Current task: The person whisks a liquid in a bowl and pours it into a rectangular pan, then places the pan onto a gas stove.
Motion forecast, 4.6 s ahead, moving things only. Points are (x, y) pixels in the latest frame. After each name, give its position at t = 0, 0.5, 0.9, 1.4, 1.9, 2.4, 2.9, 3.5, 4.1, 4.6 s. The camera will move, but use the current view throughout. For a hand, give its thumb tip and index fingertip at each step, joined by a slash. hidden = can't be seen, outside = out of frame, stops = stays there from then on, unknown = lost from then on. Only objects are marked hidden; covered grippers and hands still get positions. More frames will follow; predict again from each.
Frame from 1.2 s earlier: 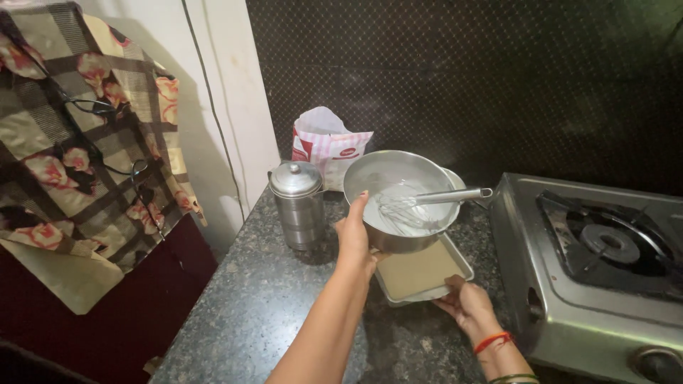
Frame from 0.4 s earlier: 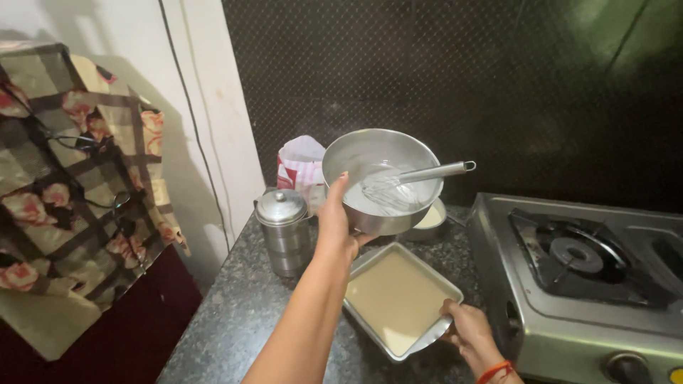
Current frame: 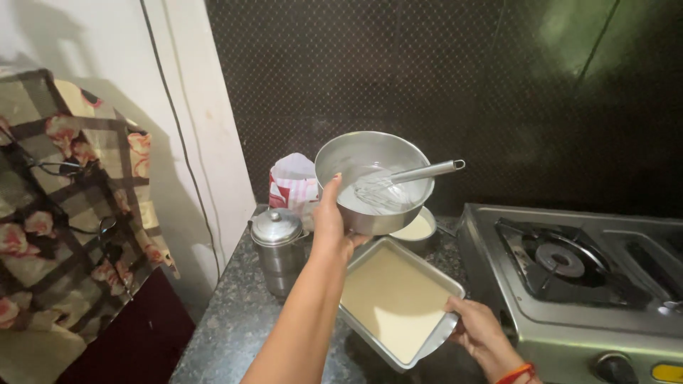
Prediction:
steel mixing bowl with whisk: (375, 182) (380, 170) (398, 201) (406, 255) (407, 284) (398, 293) (388, 270) stops
rectangular metal baking pan: (397, 301) (463, 267) (548, 254) (574, 255) (581, 251) (586, 253) (623, 264) (623, 264) (590, 252) (586, 250)
left hand: (337, 177)/(344, 185) (347, 160)/(345, 179) (371, 196)/(371, 205) (386, 254)/(385, 259) (386, 286)/(377, 295) (369, 292)/(360, 305) (437, 245)/(388, 230) (534, 177)/(515, 183) (525, 188)/(502, 204) (515, 206)/(499, 230)
right hand: (449, 303)/(444, 306) (523, 280)/(514, 277) (597, 272)/(585, 265) (608, 267)/(595, 264) (613, 263)/(601, 261) (619, 256)/(607, 258) (633, 238)/(665, 218) (663, 187)/(638, 193) (627, 259)/(623, 239) (604, 238)/(591, 236)

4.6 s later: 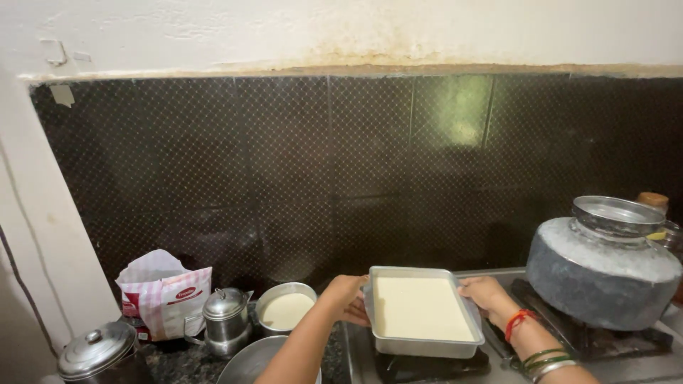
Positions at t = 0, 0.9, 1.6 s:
left hand: (368, 274)/(364, 299) (361, 289)/(356, 302) (360, 270)/(347, 268)
right hand: (458, 290)/(451, 289) (445, 283)/(439, 287) (446, 275)/(436, 277)

